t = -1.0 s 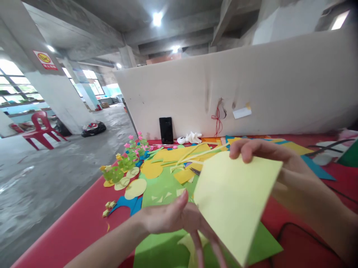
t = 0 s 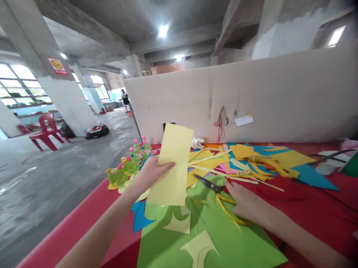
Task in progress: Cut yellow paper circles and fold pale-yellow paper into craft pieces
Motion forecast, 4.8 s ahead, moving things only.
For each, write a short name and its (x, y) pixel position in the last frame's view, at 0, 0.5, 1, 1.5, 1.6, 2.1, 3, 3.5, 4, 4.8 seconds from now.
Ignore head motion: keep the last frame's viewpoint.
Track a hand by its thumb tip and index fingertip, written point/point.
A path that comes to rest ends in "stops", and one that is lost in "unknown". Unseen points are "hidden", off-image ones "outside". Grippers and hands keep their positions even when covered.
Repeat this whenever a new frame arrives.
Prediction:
pale-yellow paper sheet: (171, 165) (157, 133) (158, 138) (165, 137) (166, 136) (171, 138) (160, 129) (163, 129) (166, 129) (172, 136)
red and yellow handled scissors: (223, 192) (224, 205) (226, 227) (231, 215) (232, 216) (238, 214) (242, 217) (244, 219) (245, 219) (247, 219)
left hand: (178, 164)/(176, 165) (162, 135)/(164, 132) (163, 139)/(162, 135) (168, 140)/(169, 136) (169, 140)/(170, 136) (178, 145)/(174, 133) (179, 148)/(174, 137) (179, 148)/(172, 131) (180, 148)/(174, 132) (187, 153)/(182, 139)

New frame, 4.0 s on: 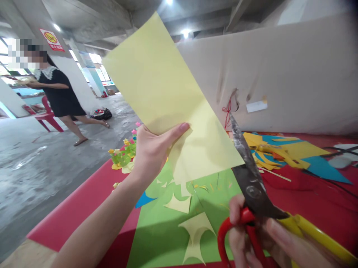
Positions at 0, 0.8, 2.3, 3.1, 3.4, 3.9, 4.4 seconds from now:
pale-yellow paper sheet: (172, 100) (180, 109) (195, 119) (237, 153) (229, 152) (233, 146) (238, 146)
red and yellow handled scissors: (262, 208) (262, 208) hidden (257, 221) stops
left hand: (189, 125)/(182, 106) (197, 131)/(191, 114) (189, 129)/(182, 140) (218, 153)/(216, 166) (214, 144)/(212, 156) (200, 133)/(195, 146) (207, 139)/(203, 149)

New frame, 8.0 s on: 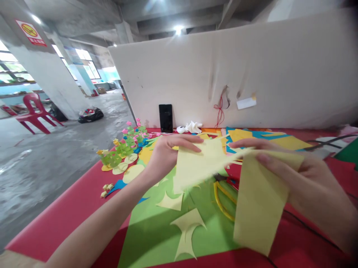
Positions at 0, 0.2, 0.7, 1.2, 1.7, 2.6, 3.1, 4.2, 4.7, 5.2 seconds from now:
pale-yellow paper sheet: (201, 162) (195, 161) (191, 171) (187, 169) stops
pale-yellow paper strip: (263, 197) (269, 182) (256, 186) (251, 192) (245, 196) (253, 204) (246, 205) (239, 185) (227, 163) (250, 197)
pale-yellow paper circle: (133, 173) (133, 173) (133, 173) (131, 176) (131, 176) hidden (238, 167) hidden hidden (243, 214)
left hand: (201, 152)/(202, 151) (189, 148)/(195, 149) (179, 150)/(188, 148) (133, 169)/(140, 168) (133, 172)/(137, 173) (237, 173)/(242, 172) (233, 172)/(239, 179) (231, 171)/(227, 184) (205, 165)/(221, 162) (223, 207)/(239, 199)
right hand: (255, 154)/(242, 158) (265, 147)/(253, 149) (253, 149)/(248, 159) (243, 158)/(235, 158) (235, 165)/(229, 161) (236, 178)/(245, 158) unknown

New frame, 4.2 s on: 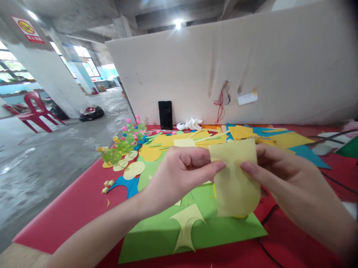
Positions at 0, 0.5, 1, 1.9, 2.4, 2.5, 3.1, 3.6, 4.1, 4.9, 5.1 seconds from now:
pale-yellow paper strip: (235, 179) (222, 157) (246, 190) (236, 183) (237, 183) (237, 183) (234, 186) (230, 175) (232, 194) (229, 193) (229, 193)
pale-yellow paper circle: hidden hidden (233, 206) hidden (234, 203) (234, 201) (229, 194) (227, 171) (221, 169) stops
left hand: (227, 165)/(223, 178) (201, 160)/(217, 156) (219, 201)/(235, 193) (206, 169)/(241, 153) (239, 200)/(242, 170) (239, 193)/(240, 174) (236, 181)/(235, 177) (218, 160)/(217, 163) (215, 153)/(212, 158) stops
right hand: (234, 166)/(233, 158) (265, 147)/(252, 183) (237, 206)/(225, 188) (233, 196)/(221, 179) (237, 189)/(221, 185) (236, 190)/(220, 188) (230, 186)/(226, 190) (240, 181)/(246, 165) (233, 173)/(235, 183) (236, 177)/(243, 193) (235, 176)/(241, 191)

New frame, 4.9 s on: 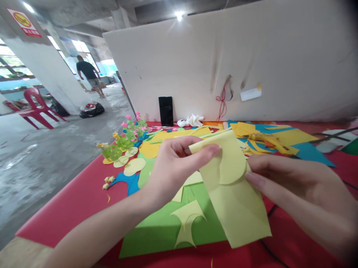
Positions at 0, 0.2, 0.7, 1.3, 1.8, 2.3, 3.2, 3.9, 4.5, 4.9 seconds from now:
pale-yellow paper strip: (234, 191) (234, 191) (234, 190) (239, 204) (241, 201) (242, 204) (242, 204) (237, 194) (240, 199) (236, 196)
pale-yellow paper circle: (230, 165) (230, 165) (230, 166) (228, 175) (232, 177) (231, 182) (231, 183) (228, 173) stops
left hand: (220, 147)/(217, 155) (220, 147)/(219, 155) (220, 148)/(215, 157) (227, 158)/(221, 166) (229, 161)/(226, 149) (228, 156)/(230, 151) (223, 156)/(226, 160) (228, 158)/(222, 165) stops
right hand: (242, 174)/(248, 190) (241, 173)/(247, 189) (241, 173)/(248, 188) (235, 179)/(250, 202) (240, 183)/(261, 207) (240, 183)/(279, 215) (242, 186)/(270, 214) (241, 187)/(244, 203) (245, 187)/(260, 214) (244, 185)/(234, 192)

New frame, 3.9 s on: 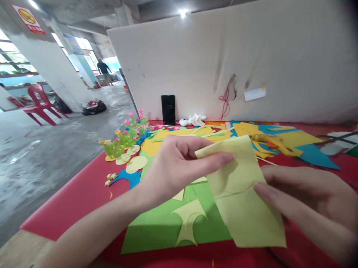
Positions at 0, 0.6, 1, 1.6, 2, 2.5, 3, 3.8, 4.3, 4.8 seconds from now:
pale-yellow paper strip: (244, 194) (246, 198) (243, 196) (249, 203) (256, 214) (259, 215) (261, 220) (258, 224) (257, 227) (263, 221)
left hand: (235, 157)/(228, 164) (230, 158)/(224, 162) (232, 158)/(225, 165) (231, 157)/(231, 167) (230, 172)/(206, 185) (231, 179)/(209, 192) (228, 190)/(203, 194) (232, 184)/(207, 189) (232, 174)/(211, 191) (227, 156)/(210, 185)
right hand: (247, 187)/(250, 203) (251, 187)/(267, 215) (250, 185)/(239, 192) (251, 196)/(243, 201) (257, 206)/(248, 212) (254, 198)/(264, 217) (257, 205)/(266, 225) (249, 210)/(260, 229) (246, 208)/(249, 224) (250, 204)/(265, 219)

